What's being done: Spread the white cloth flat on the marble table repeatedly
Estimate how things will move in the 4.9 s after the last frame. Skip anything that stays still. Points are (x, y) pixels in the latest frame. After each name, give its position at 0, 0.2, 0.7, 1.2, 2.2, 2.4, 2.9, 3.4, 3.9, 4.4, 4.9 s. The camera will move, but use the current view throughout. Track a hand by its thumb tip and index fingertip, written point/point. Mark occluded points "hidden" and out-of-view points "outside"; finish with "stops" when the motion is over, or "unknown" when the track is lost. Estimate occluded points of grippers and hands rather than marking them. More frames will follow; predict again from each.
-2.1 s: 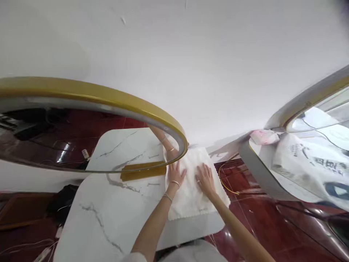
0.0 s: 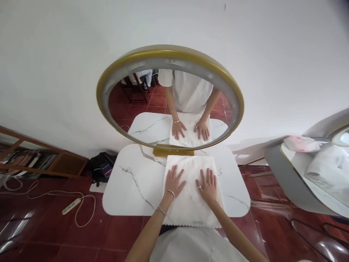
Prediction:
white cloth with scalloped edge: (191, 189) (173, 188) (178, 190) (148, 191) (140, 171) (140, 174) (134, 170) (129, 193) (164, 192) (180, 197) (191, 175)
left hand: (185, 181)/(184, 169) (165, 180)/(164, 169) (172, 182)/(171, 170) (144, 181)/(142, 171) (141, 154)/(139, 146) (140, 158)/(138, 150) (131, 154)/(128, 147) (118, 202)/(115, 190) (156, 190)/(156, 178) (163, 167)/(162, 161) (167, 149)/(166, 146)
right hand: (198, 180)/(203, 170) (179, 179)/(182, 169) (186, 181)/(189, 171) (158, 181)/(160, 170) (148, 167)/(148, 157) (148, 167)/(151, 156) (137, 161)/(141, 150) (125, 197)/(126, 183) (166, 190)/(167, 178) (200, 179)/(200, 172) (223, 174)/(226, 168)

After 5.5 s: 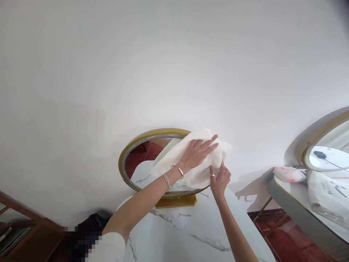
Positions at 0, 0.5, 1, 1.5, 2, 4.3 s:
white cloth with scalloped edge: (196, 162) (195, 164) (176, 152) (150, 165) (157, 175) (174, 195)
left hand: (205, 151)/(220, 147) (208, 149)/(210, 151) (169, 132)/(171, 130) (130, 170)/(123, 162) (148, 182)/(143, 174) (169, 199)/(168, 194)
right hand: (211, 167)/(222, 160) (213, 165)/(219, 158) (185, 141)/(188, 131) (142, 168)/(130, 163) (154, 173)/(148, 172) unknown

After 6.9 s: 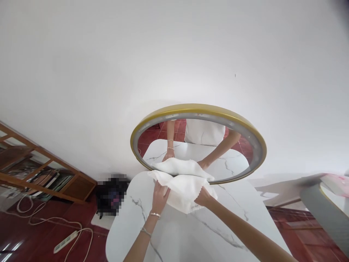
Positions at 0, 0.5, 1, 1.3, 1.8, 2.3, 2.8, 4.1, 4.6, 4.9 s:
white cloth with scalloped edge: (183, 191) (196, 198) (197, 217) (202, 227) (195, 247) outside outside (234, 240) (229, 220) (235, 222)
left hand: (169, 187)/(169, 183) (173, 187)/(181, 184) (171, 208)/(174, 211) (167, 231)/(167, 234) (154, 235)/(157, 237) outside (201, 198)/(198, 190) (221, 206)/(216, 191) (218, 184)/(214, 178) (217, 192)/(212, 181)

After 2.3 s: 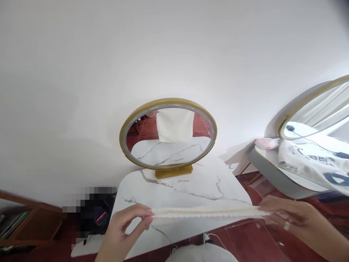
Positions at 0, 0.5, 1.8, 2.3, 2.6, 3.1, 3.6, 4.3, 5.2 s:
white cloth with scalloped edge: (206, 214) (219, 206) (214, 199) (209, 188) (213, 187) (206, 182) (216, 185) (210, 179) (215, 178)
left hand: (151, 217)/(151, 222) (185, 171)/(182, 168) (202, 180)/(197, 170) (197, 165)/(194, 162) (197, 171)/(193, 164) (196, 163)/(193, 164) (204, 170)/(200, 163) (200, 162)/(192, 159) (209, 165)/(209, 159)
right hand: (265, 215)/(258, 213) (240, 165)/(237, 163) (213, 183)/(208, 172) (202, 169)/(201, 162) (204, 173)/(202, 167) (200, 168)/(199, 160) (216, 178)/(217, 168) (207, 163)/(207, 156) (222, 173)/(217, 165)

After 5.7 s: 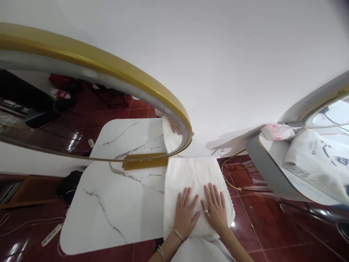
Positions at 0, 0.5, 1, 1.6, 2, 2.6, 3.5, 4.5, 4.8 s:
white cloth with scalloped edge: (197, 195) (191, 196) (163, 198) (167, 200) (156, 200) (119, 194) (107, 223) (101, 217) (100, 219)
left hand: (197, 208)/(197, 194) (170, 177)/(169, 168) (154, 180)/(149, 169) (166, 182)/(160, 167) (154, 181)/(148, 169) (119, 176)/(115, 166) (104, 204)/(98, 194) (89, 201)/(90, 193) (89, 218)/(86, 207)
right hand: (204, 199)/(206, 185) (196, 196)/(198, 183) (160, 210)/(157, 194) (160, 221)/(162, 198) (155, 205)/(159, 188) (125, 182)/(127, 168) (108, 240)/(104, 221) (93, 232)/(93, 212) (98, 234)/(95, 215)

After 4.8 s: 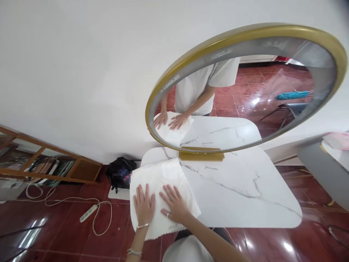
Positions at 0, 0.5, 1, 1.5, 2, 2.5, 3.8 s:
white cloth with scalloped edge: (162, 198) (213, 195) (254, 198) (287, 208) (295, 191) (298, 103) (253, 92)
left hand: (153, 195)/(149, 185) (201, 191)/(198, 179) unknown
right hand: (163, 211)/(160, 193) (214, 210)/(212, 193) (258, 216)/(253, 197) (273, 185)/(267, 180) (328, 190)/(307, 178) (343, 121)/(323, 123) (275, 69)/(287, 42)

